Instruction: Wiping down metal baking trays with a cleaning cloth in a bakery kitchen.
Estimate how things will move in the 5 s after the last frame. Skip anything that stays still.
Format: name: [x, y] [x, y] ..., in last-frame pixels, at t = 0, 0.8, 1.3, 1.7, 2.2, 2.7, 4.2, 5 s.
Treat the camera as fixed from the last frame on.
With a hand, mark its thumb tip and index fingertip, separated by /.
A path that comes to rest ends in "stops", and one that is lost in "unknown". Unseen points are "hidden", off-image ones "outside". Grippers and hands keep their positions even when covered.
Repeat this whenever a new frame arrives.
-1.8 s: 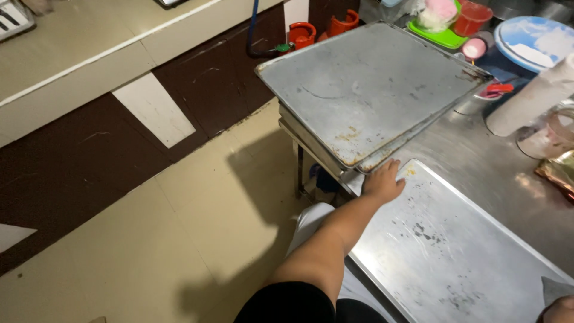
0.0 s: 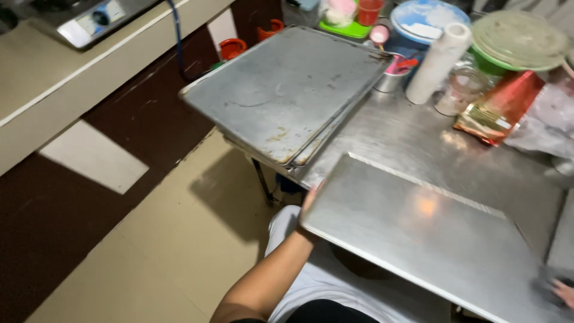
shiny silver baking tray: [426, 238] [410, 195] [421, 206] [420, 207] [422, 203] [421, 208] [422, 219] [426, 211]
gray cleaning cloth: [554, 285] [453, 220] [469, 230] [384, 196] [435, 173] [445, 182] [464, 248] [350, 224]
left hand: [317, 186]/[337, 181] [289, 193]/[308, 196] [350, 176]/[349, 163] [350, 175]/[351, 160] [343, 173]/[347, 160] [343, 173]/[344, 160] [368, 197]/[376, 180] [361, 178]/[355, 155]
right hand: [551, 288]/[536, 272] [416, 212]/[437, 194] [440, 218]/[452, 203] [358, 201]/[362, 181] [406, 162]/[424, 150] [420, 166]/[444, 160] [458, 245]/[471, 243] [330, 248]/[326, 221]

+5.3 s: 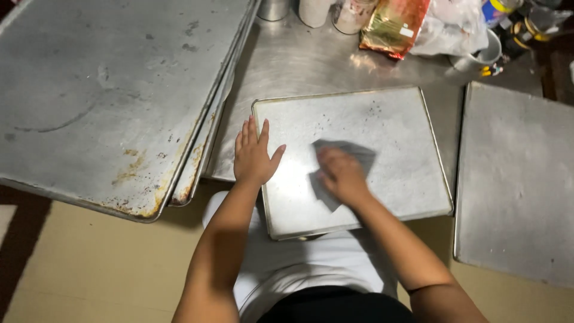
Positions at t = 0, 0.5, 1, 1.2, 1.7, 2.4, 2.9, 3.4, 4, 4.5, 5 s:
shiny silver baking tray: [352, 161] [353, 152] [358, 162] [356, 158] [354, 150] [351, 144] [359, 140] [364, 141] [405, 166] [402, 160] [395, 181]
gray cleaning cloth: [341, 169] [379, 111] [299, 166] [319, 182] [406, 125] [369, 148] [375, 143] [366, 189] [444, 178] [510, 145] [529, 157]
left hand: [283, 145]/[264, 119] [282, 142]/[264, 118] [277, 135]/[261, 115] [277, 131]/[261, 113] [275, 129]/[259, 112] [267, 135]/[267, 124] [280, 212]/[291, 193] [274, 203]/[291, 187] [291, 214]/[284, 207] [286, 207]/[274, 200] [276, 228]/[263, 206]
right hand: [322, 175]/[321, 155] [363, 105]/[368, 90] [278, 175]/[276, 157] [302, 194]/[299, 173] [383, 123]/[400, 102] [344, 154]/[349, 128] [350, 149]/[356, 126] [357, 203]/[343, 176] [446, 182]/[452, 173] [507, 140]/[524, 133] [545, 141]/[562, 138]

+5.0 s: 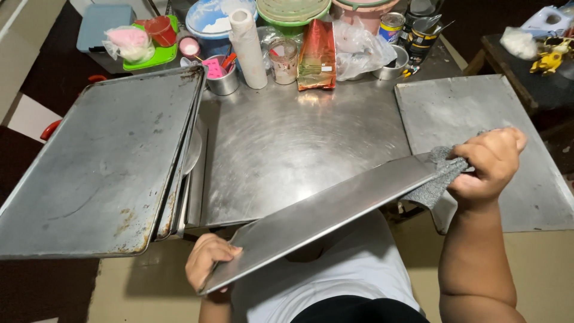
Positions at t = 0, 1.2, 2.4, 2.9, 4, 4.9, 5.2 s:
shiny silver baking tray: [332, 213] [356, 189] [304, 172] [302, 179] [306, 197] [311, 196] [317, 196]
gray cleaning cloth: [438, 175] [441, 159] [354, 205] [353, 207] [361, 169] [264, 201] [327, 164]
left hand: [234, 269]/[228, 255] [242, 245]/[245, 244] [247, 226]/[246, 225] [251, 223]/[253, 229] [235, 207]/[225, 195] stops
right hand: [443, 160]/[454, 156] [444, 157]/[457, 139] [344, 214]/[351, 191] [341, 216]/[345, 195] [346, 170]/[356, 153] [250, 222]/[247, 198] [302, 175]/[311, 154]

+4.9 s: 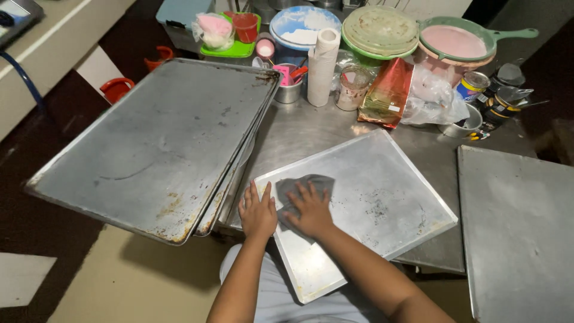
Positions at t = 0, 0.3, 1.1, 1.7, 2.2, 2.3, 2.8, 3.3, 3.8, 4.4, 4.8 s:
shiny silver baking tray: [350, 206] [354, 207] [358, 208] [357, 208] [355, 211] [350, 213] [355, 211] [355, 209] [363, 211] stops
gray cleaning cloth: [303, 199] [370, 180] [323, 189] [290, 224] [315, 254] [338, 233] [398, 175] [310, 171] [293, 177] [387, 165] [361, 188]
left hand: [273, 199]/[269, 183] [273, 198]/[267, 182] [269, 186]/[269, 181] [268, 185]/[266, 179] [268, 187]/[262, 175] [268, 187]/[263, 175] [272, 187]/[267, 176] [272, 189]/[267, 179] [269, 195]/[266, 180] stops
right hand: [286, 216]/[287, 192] [344, 185]/[356, 167] [305, 202]/[309, 180] [276, 247]/[275, 224] [305, 261]/[304, 238] [326, 239]/[331, 220] [377, 170]/[396, 159] [291, 181]/[297, 162] [277, 193]/[277, 175] [365, 164]/[377, 150] [338, 195]/[347, 177]

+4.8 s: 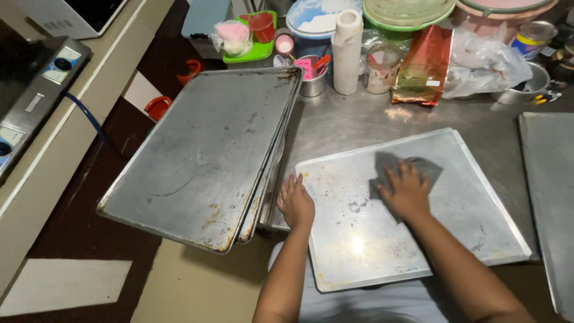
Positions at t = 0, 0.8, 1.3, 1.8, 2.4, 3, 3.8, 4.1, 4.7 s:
shiny silver baking tray: [405, 208] [385, 210] [385, 211] [384, 213] [394, 211] [394, 212] [397, 203] [398, 208] [391, 212]
gray cleaning cloth: [404, 179] [381, 250] [426, 235] [328, 249] [411, 177] [395, 162] [316, 179] [333, 218] [338, 244]
left hand: [303, 190]/[301, 177] [296, 188]/[294, 175] [298, 189]/[296, 176] [301, 192]/[298, 179] [303, 192]/[300, 179] [303, 192]/[300, 179] [307, 185]/[289, 172] [306, 184]/[298, 174] [306, 182]/[300, 174]
right hand: [378, 188]/[387, 168] [381, 288]/[361, 244] [410, 272]/[401, 216] [315, 289]/[306, 242] [388, 189]/[396, 167] [370, 167]/[386, 149] [304, 196]/[299, 181] [315, 245]/[315, 220] [326, 269]/[319, 243]

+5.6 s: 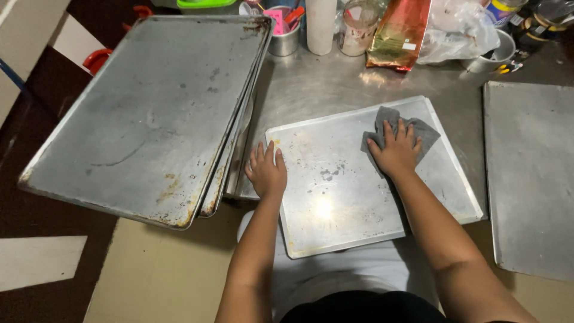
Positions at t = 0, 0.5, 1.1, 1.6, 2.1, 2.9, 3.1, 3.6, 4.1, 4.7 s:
shiny silver baking tray: [370, 173] [371, 174] [380, 180] [393, 178] stops
gray cleaning cloth: [398, 137] [308, 155] [362, 156] [373, 155] [371, 152] [372, 152] [374, 153] [374, 153] [371, 152] [368, 153]
left hand: [279, 153]/[272, 143] [283, 151]/[274, 142] [293, 167]/[283, 151] [396, 304]/[378, 301] [417, 298]/[404, 307] [409, 304]/[409, 306] [378, 298]/[367, 300] [396, 306]/[401, 305] [400, 307]/[406, 303] [393, 301]/[392, 296]
right hand: [368, 143]/[385, 122] [289, 179]/[290, 149] [333, 165]/[341, 141] [346, 163]/[354, 140] [344, 161]/[352, 138] [346, 162]/[355, 140] [347, 161]/[356, 138] [349, 163]/[356, 140] [346, 161]/[354, 139] [344, 161]/[352, 141]

